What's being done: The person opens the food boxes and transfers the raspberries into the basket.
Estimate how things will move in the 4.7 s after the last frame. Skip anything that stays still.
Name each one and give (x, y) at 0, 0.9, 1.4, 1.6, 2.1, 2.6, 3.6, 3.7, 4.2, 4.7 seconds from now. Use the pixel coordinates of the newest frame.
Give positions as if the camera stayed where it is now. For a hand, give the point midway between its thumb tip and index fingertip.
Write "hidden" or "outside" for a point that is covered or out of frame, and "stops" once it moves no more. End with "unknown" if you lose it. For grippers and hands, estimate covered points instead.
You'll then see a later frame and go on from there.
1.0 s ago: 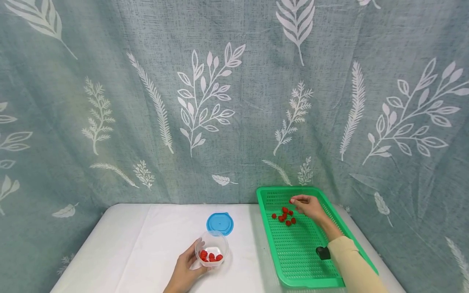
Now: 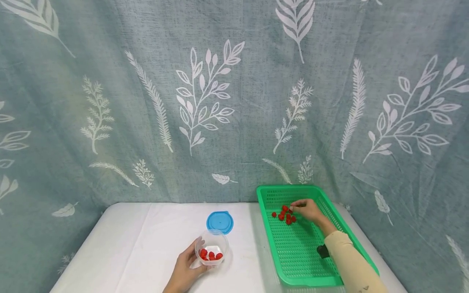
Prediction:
red raspberry: (212, 255) (212, 255) (212, 255) (212, 255) (212, 255) (209, 255) (212, 252) (210, 250) (210, 239) (215, 232)
right hand: (294, 205) (243, 226) (221, 241) (217, 242) (218, 250) (217, 249) (218, 247) (217, 246) (216, 234) (220, 229)

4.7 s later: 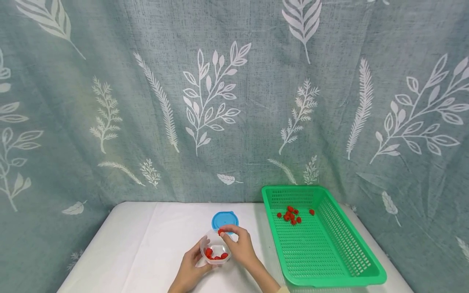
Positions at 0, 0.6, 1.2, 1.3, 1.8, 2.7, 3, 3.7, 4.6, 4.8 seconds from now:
red raspberry: (221, 232) (225, 238) (238, 242) (244, 239) (275, 213) (287, 194) (285, 197) (284, 200) (278, 211) (278, 211)
right hand: (225, 228) (230, 234) (241, 236) (248, 234) (279, 210) (291, 191) (289, 194) (288, 198) (278, 184) (263, 195)

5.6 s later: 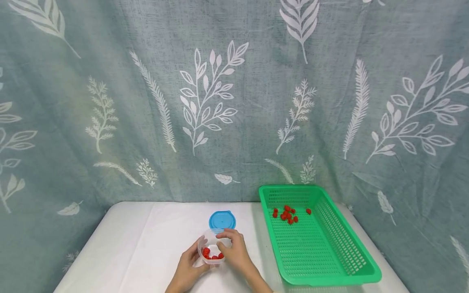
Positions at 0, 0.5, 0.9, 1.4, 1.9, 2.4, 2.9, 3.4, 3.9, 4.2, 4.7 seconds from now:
red raspberry: (206, 251) (206, 251) (206, 255) (208, 254) (210, 249) (208, 243) (212, 236) (217, 230) (226, 223) (238, 216) (267, 197)
right hand: (223, 237) (215, 243) (214, 246) (217, 247) (218, 247) (215, 242) (218, 233) (223, 226) (232, 221) (242, 214) (272, 197)

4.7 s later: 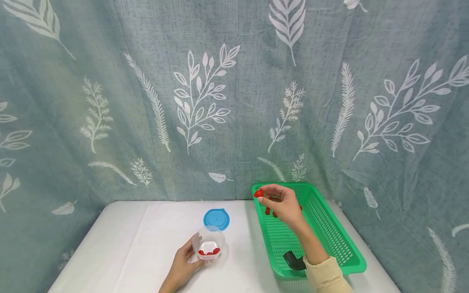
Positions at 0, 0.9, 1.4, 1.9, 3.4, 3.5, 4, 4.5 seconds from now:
red raspberry: (259, 194) (273, 199) (273, 204) (271, 209) stops
right hand: (263, 193) (278, 195) (278, 201) (276, 188) (215, 238) (215, 240) (220, 245) (220, 243)

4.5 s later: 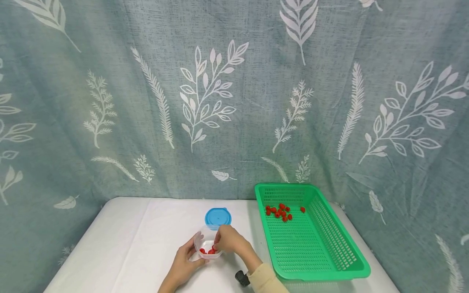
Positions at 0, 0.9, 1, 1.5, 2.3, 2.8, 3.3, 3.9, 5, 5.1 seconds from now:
red raspberry: (215, 247) (210, 241) (209, 241) (213, 231) (220, 229) (251, 215) (283, 197) (290, 193) (297, 210) (297, 210)
right hand: (222, 243) (216, 239) (216, 238) (219, 228) (226, 226) (256, 213) (286, 196) (293, 191) (295, 194) (290, 189)

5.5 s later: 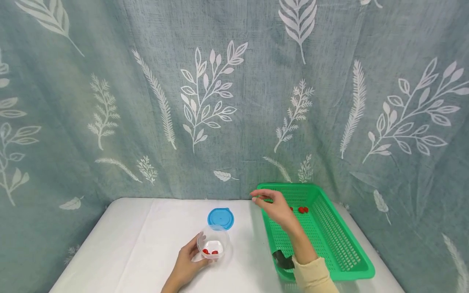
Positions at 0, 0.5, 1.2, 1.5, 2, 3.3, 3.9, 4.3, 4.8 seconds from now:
red raspberry: (215, 252) (215, 252) (215, 252) (215, 252) (214, 251) (208, 240) (214, 225) (218, 220) (246, 208)
right hand: (257, 196) (226, 222) (218, 235) (218, 244) (221, 248) (215, 238) (219, 224) (223, 219) (248, 207)

